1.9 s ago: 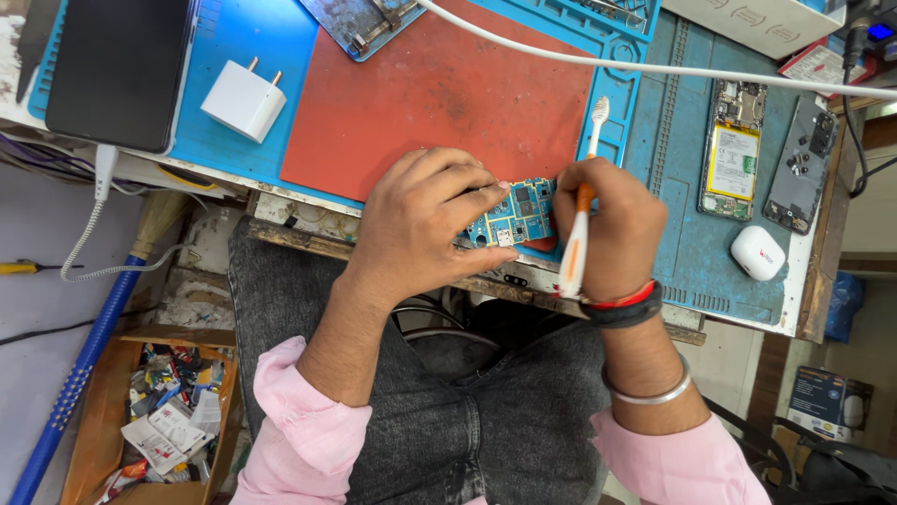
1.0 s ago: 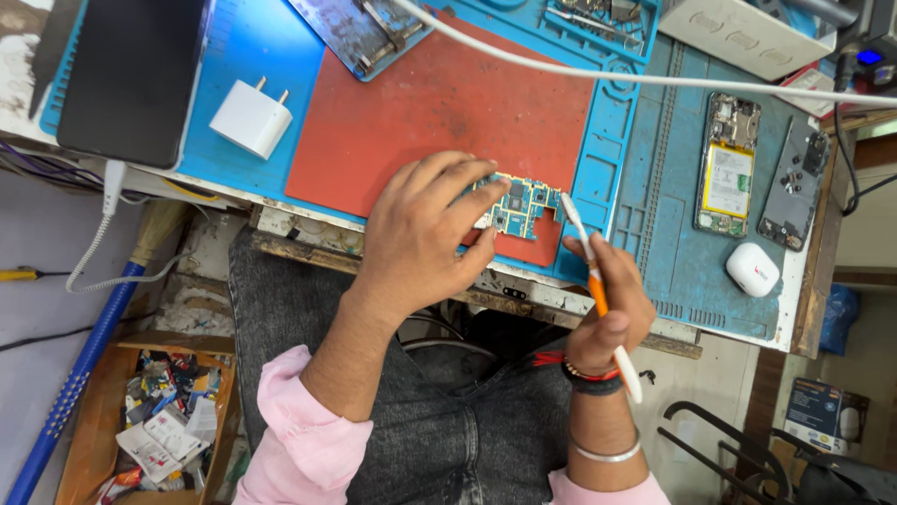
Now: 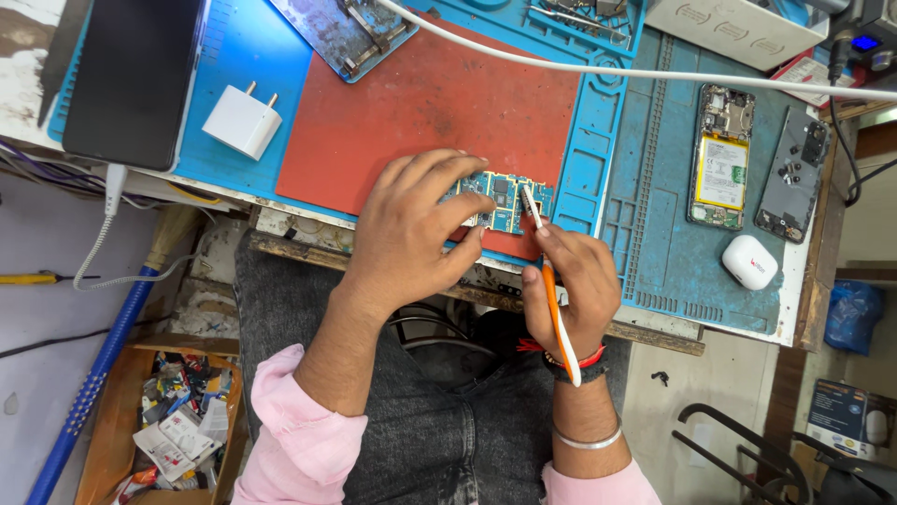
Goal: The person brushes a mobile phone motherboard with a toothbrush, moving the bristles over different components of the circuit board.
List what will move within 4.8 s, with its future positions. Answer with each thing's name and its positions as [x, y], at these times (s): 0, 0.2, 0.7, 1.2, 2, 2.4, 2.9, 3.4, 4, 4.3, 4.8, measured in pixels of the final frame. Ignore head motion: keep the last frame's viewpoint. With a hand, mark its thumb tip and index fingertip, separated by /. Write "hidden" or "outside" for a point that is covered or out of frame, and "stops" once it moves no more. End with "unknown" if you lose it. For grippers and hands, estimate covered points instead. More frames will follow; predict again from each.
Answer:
white and orange toothbrush: [551, 285] [551, 283] [553, 281] [569, 283] [541, 279] [547, 279] [558, 295] [554, 299] [555, 301] [547, 299] [549, 306]
left hand: [477, 229]/[481, 209] [514, 263]/[496, 257] [588, 444]/[568, 421] [661, 494]/[637, 452] [488, 234]/[474, 169] [494, 235]/[473, 173] [494, 240]/[479, 176] [496, 243]/[479, 175] [484, 237]/[506, 197] [490, 236]/[490, 205] [482, 231]/[485, 208]
right hand: [531, 264]/[541, 232] [532, 260]/[545, 231] [537, 259]/[548, 228] [552, 261]/[571, 240] [525, 290]/[535, 243] [538, 291]/[541, 245] [543, 297]/[547, 261] [538, 292]/[537, 267] [526, 286]/[537, 252] [517, 288]/[534, 258] [533, 300]/[540, 271]

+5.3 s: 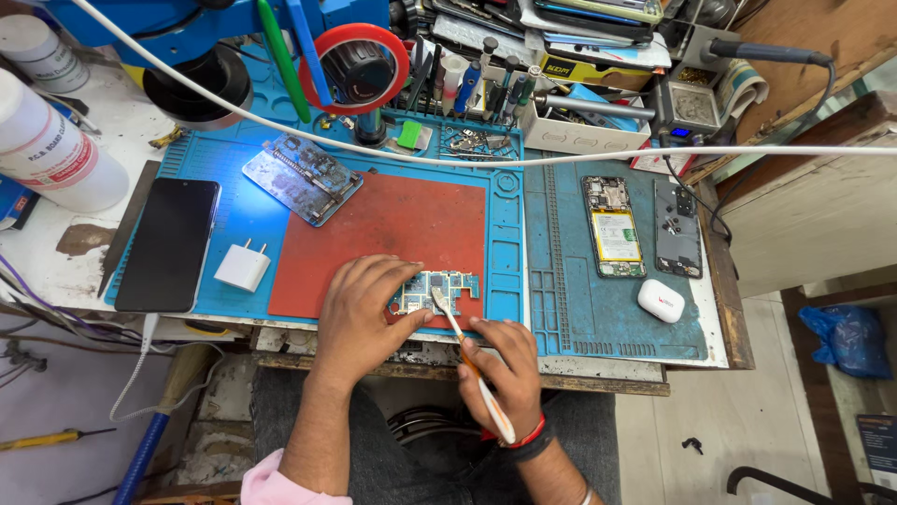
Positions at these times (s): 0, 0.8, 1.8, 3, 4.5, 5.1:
white and orange toothbrush: [472, 365] [464, 375] [464, 367] [457, 355] [484, 353] [479, 352]
right hand: [462, 367]/[465, 343] [455, 375]/[460, 350] [455, 367]/[454, 340] [446, 358]/[451, 333] [466, 335]/[466, 327] [460, 338]/[458, 330]

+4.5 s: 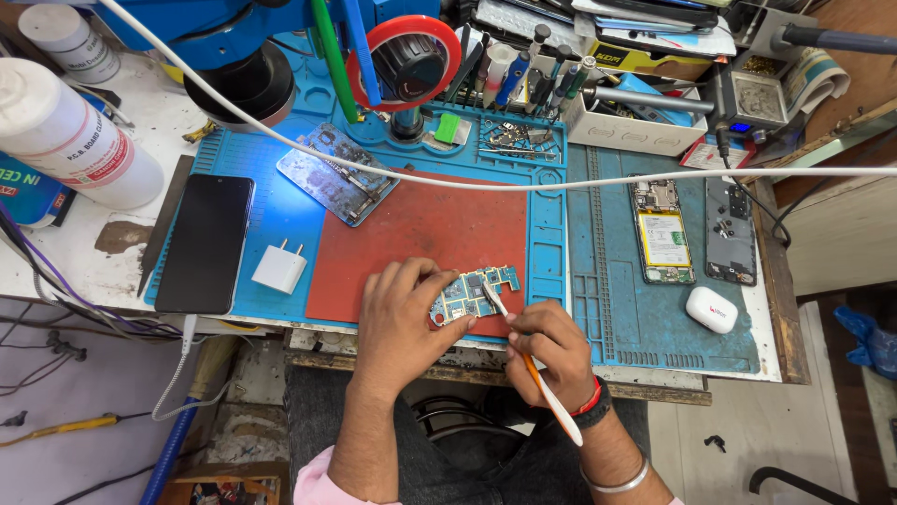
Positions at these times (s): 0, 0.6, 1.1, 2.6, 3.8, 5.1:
white and orange toothbrush: [531, 365] [526, 363] [522, 356] [529, 360] [529, 357] [566, 329]
right hand: [511, 344]/[512, 338] [504, 347]/[504, 340] [507, 342]/[507, 335] [511, 346]/[511, 337] [510, 342]/[509, 335] [557, 326]/[553, 310]

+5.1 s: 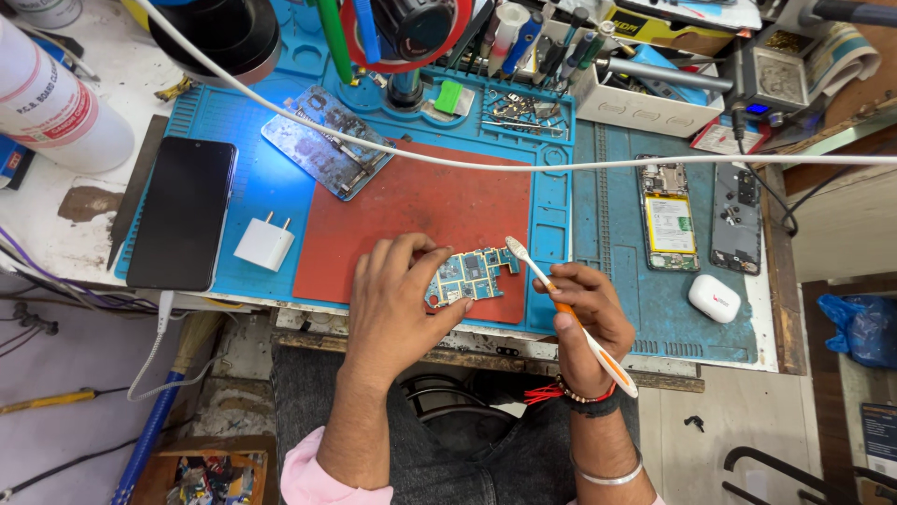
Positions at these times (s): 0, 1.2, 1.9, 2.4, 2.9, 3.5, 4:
white and orange toothbrush: [569, 314] [524, 321] [513, 331] [516, 322] [524, 315] [520, 314] [523, 328]
left hand: [466, 306]/[447, 250] [475, 308]/[448, 265] [474, 311]/[442, 250] [473, 314]/[445, 244] [457, 324]/[451, 256] stops
right hand: [560, 311]/[556, 294] [513, 309]/[520, 303] [501, 322]/[503, 313] [501, 323]/[505, 316] [515, 311]/[518, 304] [508, 311]/[512, 304] [503, 318]/[507, 310]

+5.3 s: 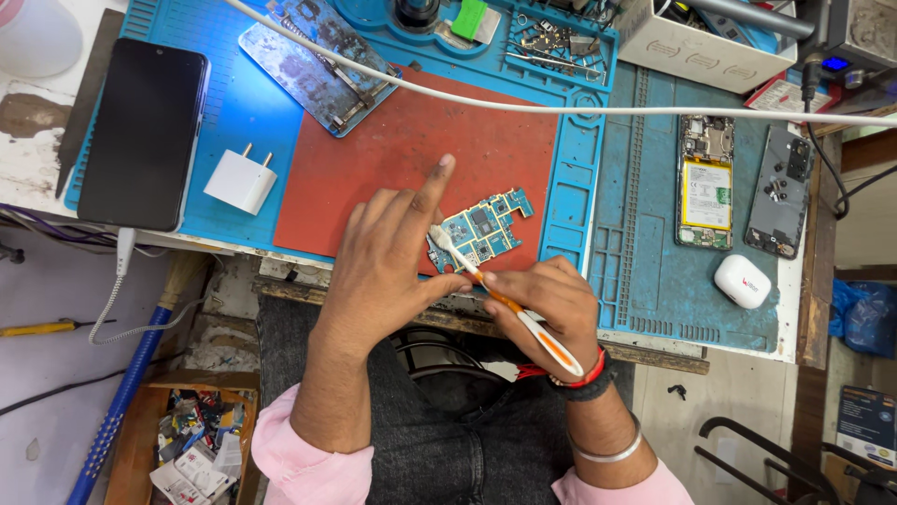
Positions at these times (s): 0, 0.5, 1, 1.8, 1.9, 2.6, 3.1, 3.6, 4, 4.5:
white and orange toothbrush: [506, 300] [516, 301] [521, 300] [538, 299] [551, 298] [563, 288] [552, 306] [538, 295] [537, 304] [533, 303]
blue phone motherboard: [478, 231] [478, 231] [480, 230] [479, 231] [478, 231] [477, 234] [477, 220] [480, 214] stops
left hand: [469, 293]/[445, 155] [473, 296]/[455, 165] [476, 300]/[465, 180] [459, 291]/[465, 192] [458, 286]/[454, 175] [457, 283]/[444, 162] [464, 277]/[450, 172] [466, 267]/[456, 191] [439, 244]/[452, 198] [433, 239]/[444, 201]
right hand: [488, 309]/[494, 285] [491, 301]/[491, 277] [500, 290]/[502, 277] [521, 290]/[523, 282] [540, 288]/[543, 279] [548, 287]/[552, 274] [547, 311]/[548, 285] [529, 298]/[533, 291] [528, 308]/[532, 299] [525, 308]/[529, 302]

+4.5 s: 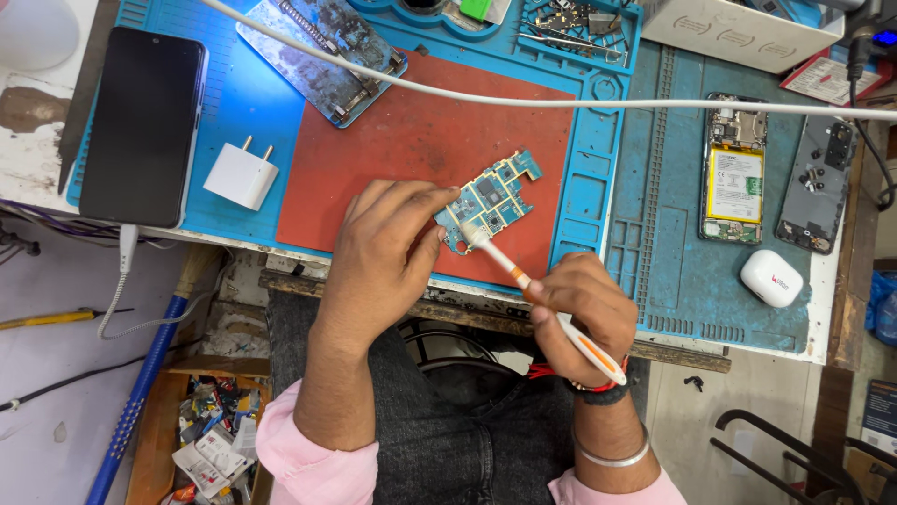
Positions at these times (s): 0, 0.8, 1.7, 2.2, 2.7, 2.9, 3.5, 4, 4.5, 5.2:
white and orange toothbrush: [544, 302] [535, 304] [529, 305] [550, 305] [558, 297] [568, 296] [567, 306] [571, 292] [563, 297] [560, 301]
blue phone motherboard: [486, 203] [486, 203] [486, 202] [486, 202] [484, 206] [487, 206] [490, 214] stops
left hand: [439, 232]/[452, 193] [439, 230]/[452, 194] [411, 230]/[450, 193] [454, 247]/[455, 192] [473, 254]/[452, 192] [470, 251]/[453, 190] [478, 255]/[453, 195] [458, 256]/[450, 190] [471, 256]/[455, 194] [476, 248]/[456, 196]
right hand: [535, 306]/[540, 300] [529, 309]/[531, 297] [524, 312]/[525, 300] [538, 307]/[539, 297] [549, 293]/[554, 292] [556, 293]/[560, 287] [561, 300]/[565, 288] [567, 289]/[570, 259] [555, 291]/[559, 267] [550, 293]/[556, 272]

